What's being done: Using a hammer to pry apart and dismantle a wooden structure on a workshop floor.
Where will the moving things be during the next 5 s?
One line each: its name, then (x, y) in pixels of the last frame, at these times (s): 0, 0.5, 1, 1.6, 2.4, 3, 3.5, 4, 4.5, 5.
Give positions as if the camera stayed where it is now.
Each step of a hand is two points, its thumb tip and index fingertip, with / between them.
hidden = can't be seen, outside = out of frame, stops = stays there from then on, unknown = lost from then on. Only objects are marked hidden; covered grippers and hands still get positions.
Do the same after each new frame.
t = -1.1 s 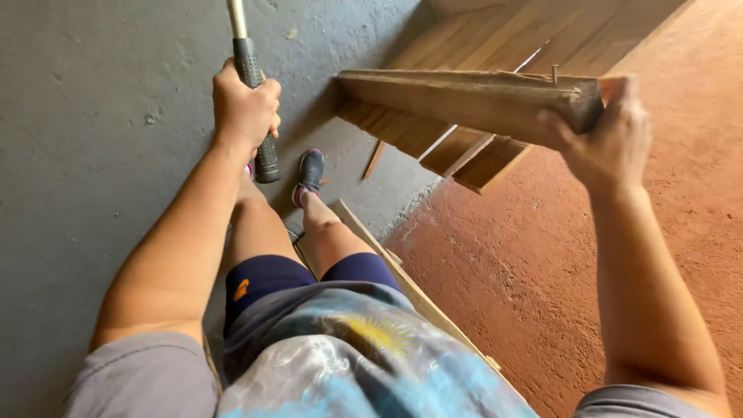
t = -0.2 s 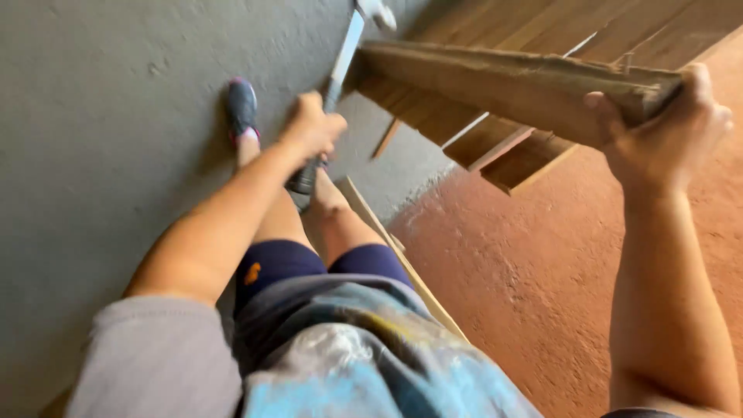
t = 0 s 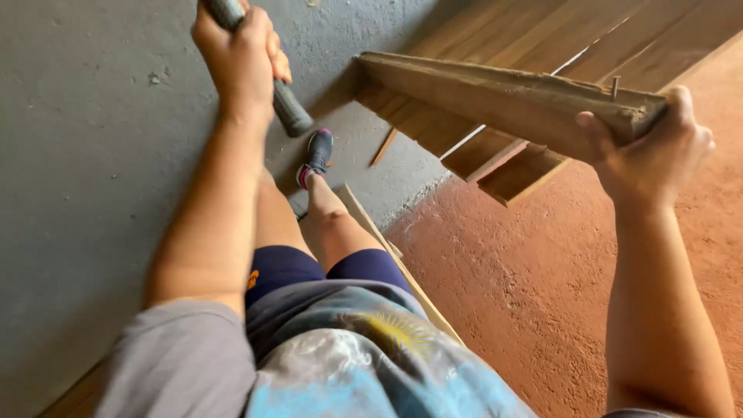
claw hammer with black grip: (226, 12) (252, 19) (277, 26) (269, 21) (391, 184) (392, 135) (374, 131) (312, 151) (268, 13) (353, 115)
wooden plank panel with beam: (511, 93) (515, 88) (515, 77) (510, 97) (509, 110) (520, 99) (511, 90) (555, 115) (545, 109) (520, 90)
left hand: (277, 34)/(266, 41) (279, 17)/(263, 33) (310, 65)/(306, 80) (310, 52)/(300, 56) (401, 198)/(396, 197) (387, 174)/(382, 170) (371, 172)/(366, 171) (315, 187)/(313, 181) (300, 45)/(281, 47) (349, 162)/(347, 149)
right hand: (580, 104)/(647, 115) (581, 104)/(651, 108) (581, 109)/(653, 111) (582, 107)/(653, 103) (588, 118)/(665, 121) (580, 119)/(660, 121) (566, 113)/(647, 109) (605, 115)/(652, 129) (575, 90)/(626, 104) (581, 87)/(652, 105)

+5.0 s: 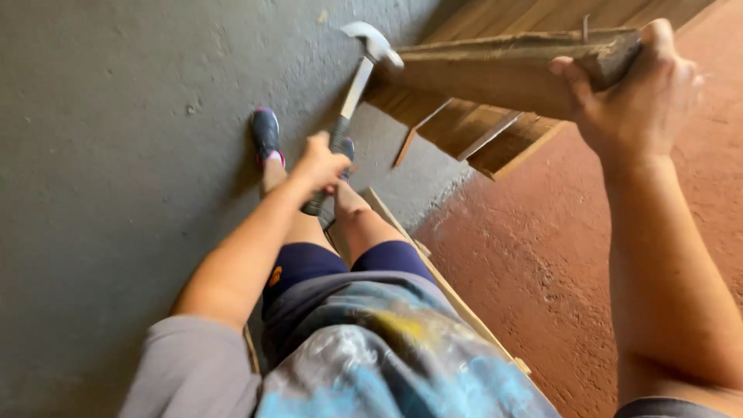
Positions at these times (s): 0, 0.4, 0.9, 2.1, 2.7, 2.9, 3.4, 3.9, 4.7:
claw hammer with black grip: (344, 118) (391, 147) (400, 158) (358, 116) (298, 96) (410, 180) (401, 174) (413, 187) (334, 105)
wooden plank panel with beam: (493, 70) (485, 83) (498, 81) (496, 81) (497, 95) (505, 94) (501, 96) (500, 86) (508, 87)
left hand: (345, 162)/(342, 151) (384, 178)/(384, 169) (385, 189)/(389, 180) (367, 174)/(362, 171) (344, 141)/(335, 137) (403, 207)/(402, 201) (405, 205)/(399, 200) (401, 219)/(402, 212) (359, 149)/(354, 146)
right hand: (555, 56)/(634, 63) (563, 73)/(646, 68) (567, 74)/(651, 71) (565, 66)/(644, 62) (561, 56)/(637, 86) (574, 69)/(661, 67) (578, 72)/(663, 63) (568, 62)/(653, 58) (577, 54)/(662, 57)

